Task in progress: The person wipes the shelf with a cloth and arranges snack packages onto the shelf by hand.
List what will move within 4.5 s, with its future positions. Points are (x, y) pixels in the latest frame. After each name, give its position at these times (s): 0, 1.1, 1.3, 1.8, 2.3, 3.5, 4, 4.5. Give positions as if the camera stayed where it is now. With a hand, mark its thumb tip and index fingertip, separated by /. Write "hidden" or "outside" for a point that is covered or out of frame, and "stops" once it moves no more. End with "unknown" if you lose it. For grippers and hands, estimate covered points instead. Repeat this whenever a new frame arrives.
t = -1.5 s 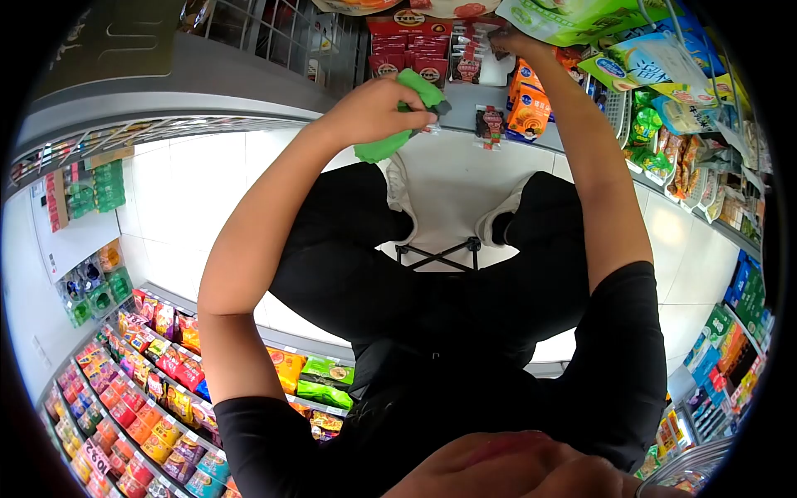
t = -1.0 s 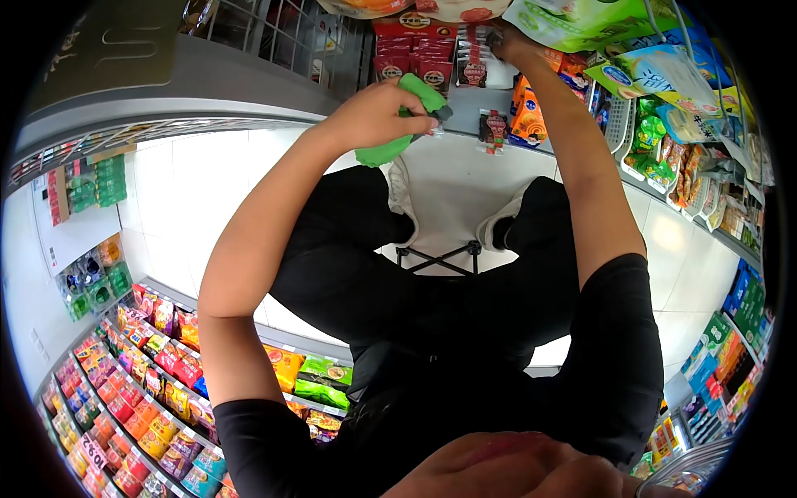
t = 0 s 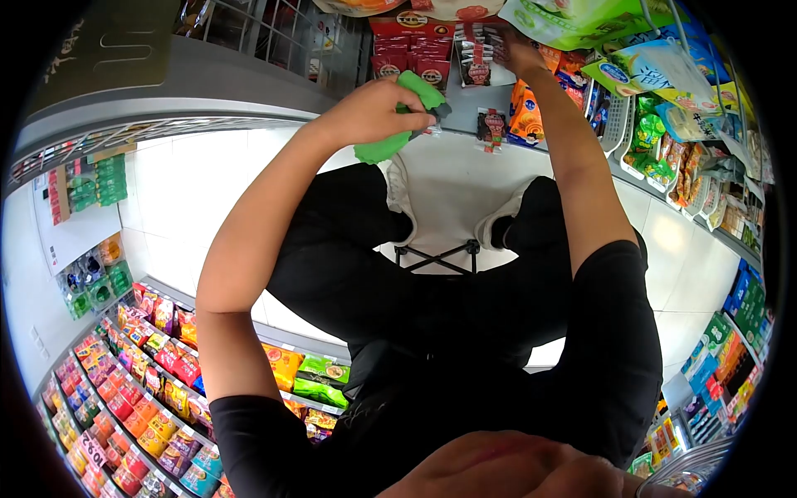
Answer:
left hand: (428, 127)/(420, 119) (431, 127)/(424, 119) (430, 127)/(424, 119) (433, 125)/(425, 120) (434, 126)/(424, 121) (433, 127)/(426, 120) (428, 118)/(419, 112) (421, 117)/(408, 106)
right hand: (504, 58)/(501, 30) (496, 52)/(505, 33) (498, 62)/(507, 41) (494, 59)/(509, 55) (489, 62)/(506, 36) (495, 60)/(511, 36) (504, 88)/(516, 66) (488, 149)/(489, 120)

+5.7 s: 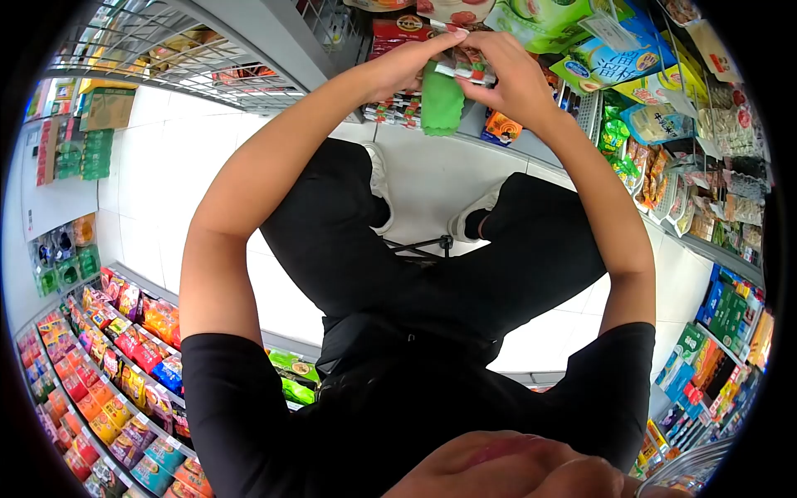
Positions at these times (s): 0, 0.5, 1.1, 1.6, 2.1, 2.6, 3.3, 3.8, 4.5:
green and gray cleaning cloth: (441, 100) (421, 107) (399, 102) (396, 102) (396, 97) (397, 98) (379, 108) (404, 158) (367, 156)
bunch of red and silver snack packets: (463, 60) (464, 76) (494, 74) (491, 62) (478, 63) stops
left hand: (463, 38)/(464, 55) (463, 85)/(437, 96) (443, 95)/(420, 97) (429, 97)/(414, 97) (427, 92)/(416, 94) (426, 92)/(416, 95) (414, 105)/(402, 112) (403, 180)/(383, 163) (405, 198)/(409, 184)
right hand: (466, 79)/(464, 42) (471, 83)/(477, 37) (495, 83)/(501, 69) (485, 65)/(496, 57) (473, 61)/(486, 67) (471, 65)/(481, 60) (488, 70)/(489, 62) (469, 75)/(480, 77) (408, 121)/(407, 77)

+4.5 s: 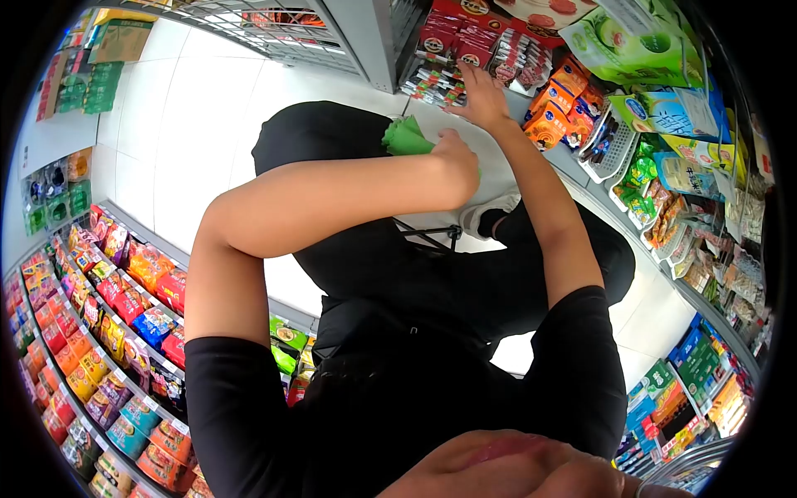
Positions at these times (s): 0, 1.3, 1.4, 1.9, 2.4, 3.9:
green and gray cleaning cloth: (408, 139) (412, 139) (412, 138) (426, 147) (471, 106) (456, 137)
bunch of red and silver snack packets: (453, 87) (479, 89) (487, 92) (546, 108) (562, 98) (504, 135)
left hand: (442, 194)/(447, 179) (450, 201)/(450, 178) (449, 200)/(448, 176) (459, 161)/(437, 144) (517, 103)/(500, 100) (500, 144)/(484, 128)
right hand: (450, 106)/(461, 61) (482, 104)/(483, 83) (488, 105)/(489, 85) (561, 121)/(545, 95) (583, 124)/(581, 103) (503, 151)/(507, 124)

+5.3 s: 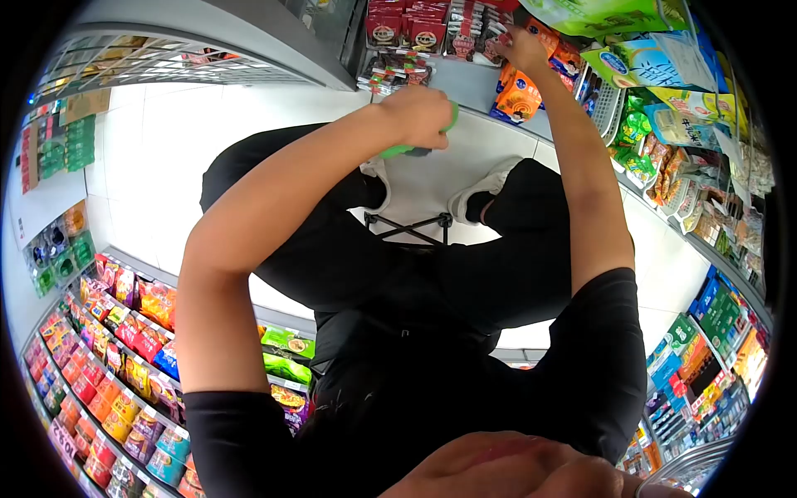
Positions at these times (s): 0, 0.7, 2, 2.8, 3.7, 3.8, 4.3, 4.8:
green and gray cleaning cloth: (413, 144) (455, 104) (444, 121) (452, 124) (453, 125) (452, 125) (456, 124) (459, 117)
bunch of red and silver snack packets: (498, 40) (498, 44) (481, 66) (485, 66) (483, 67) (482, 67) (478, 67) (483, 73)
left hand: (441, 142)/(422, 128) (476, 91)/(466, 57) (464, 107)/(454, 88) (473, 109)/(462, 86) (473, 110)/(462, 89) (473, 110)/(462, 87) (476, 101)/(454, 77) (478, 95)/(459, 63)
right hand: (491, 46)/(504, 25) (495, 52)/(501, 33) (480, 71)/(490, 54) (489, 83)/(483, 53) (486, 77)/(479, 51) (486, 78)/(480, 52) (477, 64)/(480, 59) (492, 84)/(500, 81)

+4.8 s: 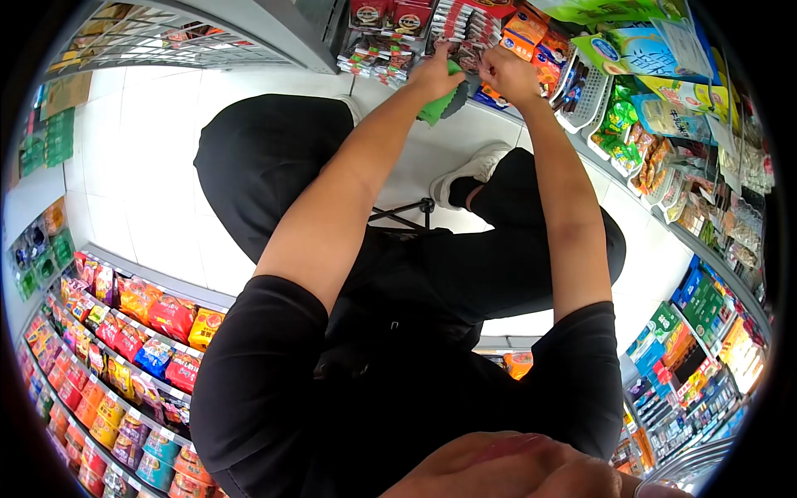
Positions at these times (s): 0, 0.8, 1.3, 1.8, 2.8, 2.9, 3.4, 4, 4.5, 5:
green and gray cleaning cloth: (443, 100) (444, 96) (447, 93) (456, 81) (456, 88) (455, 90) (450, 91) (443, 88) (436, 80) (435, 77)
left hand: (464, 78)/(445, 45) (465, 77)/(461, 43) (464, 76)/(464, 50) (471, 69)/(470, 56) (470, 73)/(464, 52) (468, 78)/(469, 62) (459, 70)/(458, 63) (454, 69)/(446, 44) (455, 67)/(447, 24) (452, 58)/(437, 36)
right hand: (480, 67)/(488, 63) (479, 65)/(484, 62) (485, 73)/(496, 74) (481, 54)/(479, 46) (493, 51)/(493, 46) (491, 53)/(490, 47) (492, 67)/(492, 65) (484, 67)/(488, 65) (490, 60)/(490, 55) (476, 63)/(482, 48)

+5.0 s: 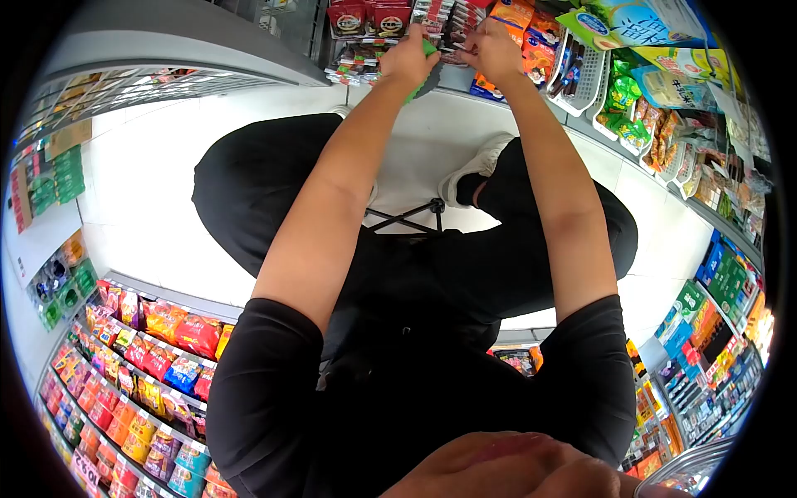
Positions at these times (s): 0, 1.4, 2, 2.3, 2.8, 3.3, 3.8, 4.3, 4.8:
green and gray cleaning cloth: (425, 77) (318, 100) (285, 114) (275, 127) (271, 125) (270, 123) (272, 115) (307, 105) (343, 74)
small bunch of red and silver snack packets: hidden (382, 52) (382, 52) (382, 52) (374, 52) (367, 55) (369, 48) (407, 45) (452, 13)
left hand: (439, 55)/(419, 35) (364, 96)/(367, 62) (299, 113)/(324, 91) (284, 127)/(306, 105) (302, 96)/(293, 97) (299, 97)/(294, 97) (324, 77)/(300, 91) (370, 59)/(390, 73) (409, 11)/outside
right hand: (463, 57)/(467, 40) (485, 54)/(484, 33) (457, 80)/(460, 66) (379, 84)/(385, 57) (385, 61)/(378, 40) (377, 61)/(372, 48) (386, 50)/(385, 39) (437, 79)/(420, 64) (485, 27)/(476, 1)

